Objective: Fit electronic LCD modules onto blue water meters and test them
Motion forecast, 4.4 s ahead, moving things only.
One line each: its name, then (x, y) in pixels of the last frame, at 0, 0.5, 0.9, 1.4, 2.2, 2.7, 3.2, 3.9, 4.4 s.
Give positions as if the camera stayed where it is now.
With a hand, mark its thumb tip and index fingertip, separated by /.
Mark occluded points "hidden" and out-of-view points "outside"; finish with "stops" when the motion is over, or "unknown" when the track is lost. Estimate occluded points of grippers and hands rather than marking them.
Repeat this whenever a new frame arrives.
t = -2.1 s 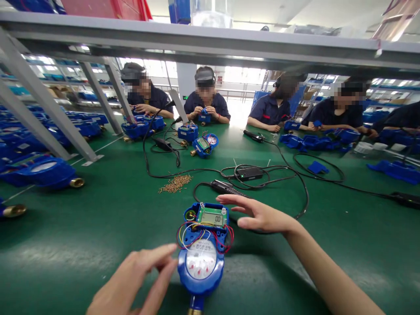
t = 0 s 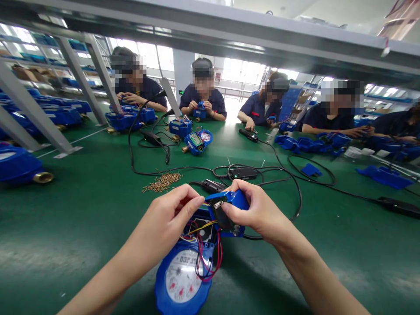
left hand: (205, 196)/(199, 210) (206, 202)/(204, 213) (204, 197)/(201, 216) (205, 199)/(201, 212) (205, 198)/(201, 211) (204, 204)/(197, 217) stops
right hand: (218, 206)/(231, 202) (217, 200)/(233, 201) (216, 204)/(230, 202) (214, 214)/(227, 210) (217, 200)/(232, 200) (217, 200)/(230, 200) (216, 205)/(230, 199) (222, 200)/(231, 199) (223, 200)/(226, 198)

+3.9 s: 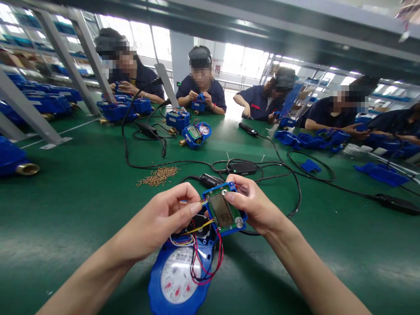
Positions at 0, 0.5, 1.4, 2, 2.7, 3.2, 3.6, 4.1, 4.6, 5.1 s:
LCD module in blue tray: (224, 209) (224, 209) (221, 207) (222, 201) (215, 210) (216, 218) stops
left hand: (203, 203)/(195, 212) (202, 202)/(200, 206) (204, 204)/(231, 181) (210, 214)/(207, 228) (196, 212)/(195, 225) (194, 210)/(196, 223) (195, 211)/(195, 221) (196, 213)/(193, 225) stops
right hand: (222, 196)/(230, 195) (223, 195)/(226, 193) (215, 225)/(211, 193) (211, 210)/(226, 198) (204, 219)/(202, 193) (202, 227)/(208, 200) stops

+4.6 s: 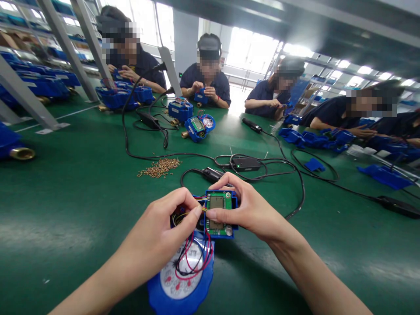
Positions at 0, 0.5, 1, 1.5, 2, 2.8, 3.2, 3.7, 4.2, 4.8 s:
LCD module in blue tray: (220, 214) (221, 212) (221, 212) (225, 214) (225, 214) (225, 213) (215, 200) (219, 204) (202, 188) (203, 193)
left hand: (202, 206)/(196, 221) (203, 207)/(197, 222) (204, 208)/(198, 223) (205, 208)/(202, 219) (206, 209)/(201, 222) (204, 209)/(199, 220) (205, 221)/(225, 177) (213, 229)/(227, 183) (208, 203)/(199, 175) (211, 209)/(200, 178)
right hand: (206, 221)/(214, 193) (208, 222)/(214, 191) (208, 219)/(215, 192) (210, 224)/(215, 194) (212, 220)/(216, 195) (211, 224)/(214, 193) (205, 214)/(197, 174) (227, 221)/(194, 156) (241, 182)/(241, 172) (217, 205)/(208, 205)

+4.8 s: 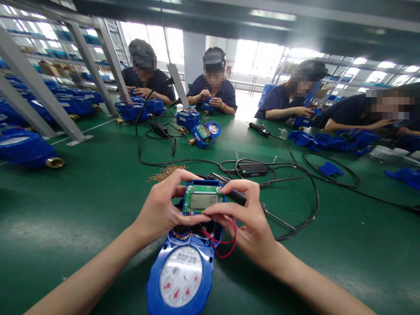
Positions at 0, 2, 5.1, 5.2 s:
LCD module in blue tray: (204, 199) (202, 192) (204, 198) (194, 197)
left hand: (212, 215)/(201, 184) (213, 211)/(196, 176) (209, 211)/(198, 179) (195, 203)/(195, 180)
right hand: (218, 212)/(208, 212) (236, 193)/(233, 182) unknown

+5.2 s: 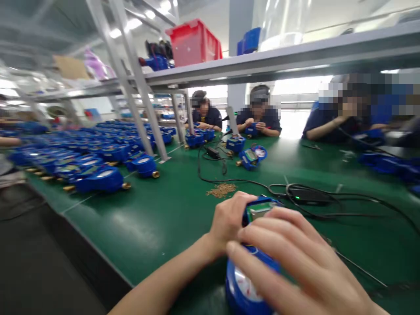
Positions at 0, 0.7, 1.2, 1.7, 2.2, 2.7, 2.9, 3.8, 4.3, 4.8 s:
LCD module in blue tray: (261, 211) (263, 217) (263, 219) (262, 224) (268, 232) (260, 223) (258, 221) (260, 220) stops
left hand: (263, 217)/(262, 197) (267, 225)/(260, 200) (264, 228)/(258, 202) (261, 230)/(258, 203) (264, 239)/(265, 209) (259, 230)/(256, 202) (257, 228)/(256, 202) (259, 225)/(256, 200) (260, 224)/(255, 198) (258, 222)/(252, 198)
right hand: (250, 257)/(238, 250) (297, 227)/(295, 231) (290, 230)/(293, 240) (292, 226)/(293, 237) (305, 243)/(308, 251) (291, 228)/(294, 237) (289, 228)/(291, 236) (289, 229)/(282, 228) (287, 217)/(290, 227) (279, 231)/(281, 232)

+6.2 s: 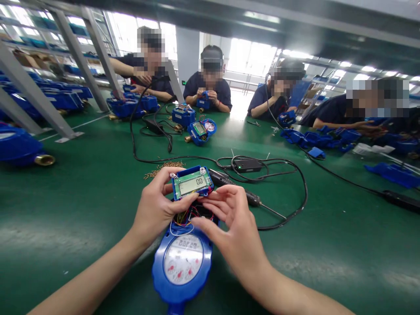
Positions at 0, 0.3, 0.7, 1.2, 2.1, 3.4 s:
blue water meter with white dial: (185, 249) (183, 254) (187, 256) (193, 252) (197, 252) (197, 252)
LCD module in blue tray: (192, 184) (191, 183) (176, 189) (170, 191) (172, 194) (189, 211)
left hand: (200, 191)/(187, 174) (199, 191)/(186, 176) (185, 195)/(172, 182) (180, 197)/(166, 184) (177, 202)/(166, 184) (192, 219)/(187, 198)
right hand: (191, 220)/(215, 195) (175, 241)/(182, 220) (186, 212)/(193, 222) (197, 214)/(175, 220) (189, 216)/(187, 218) (207, 204)/(205, 204)

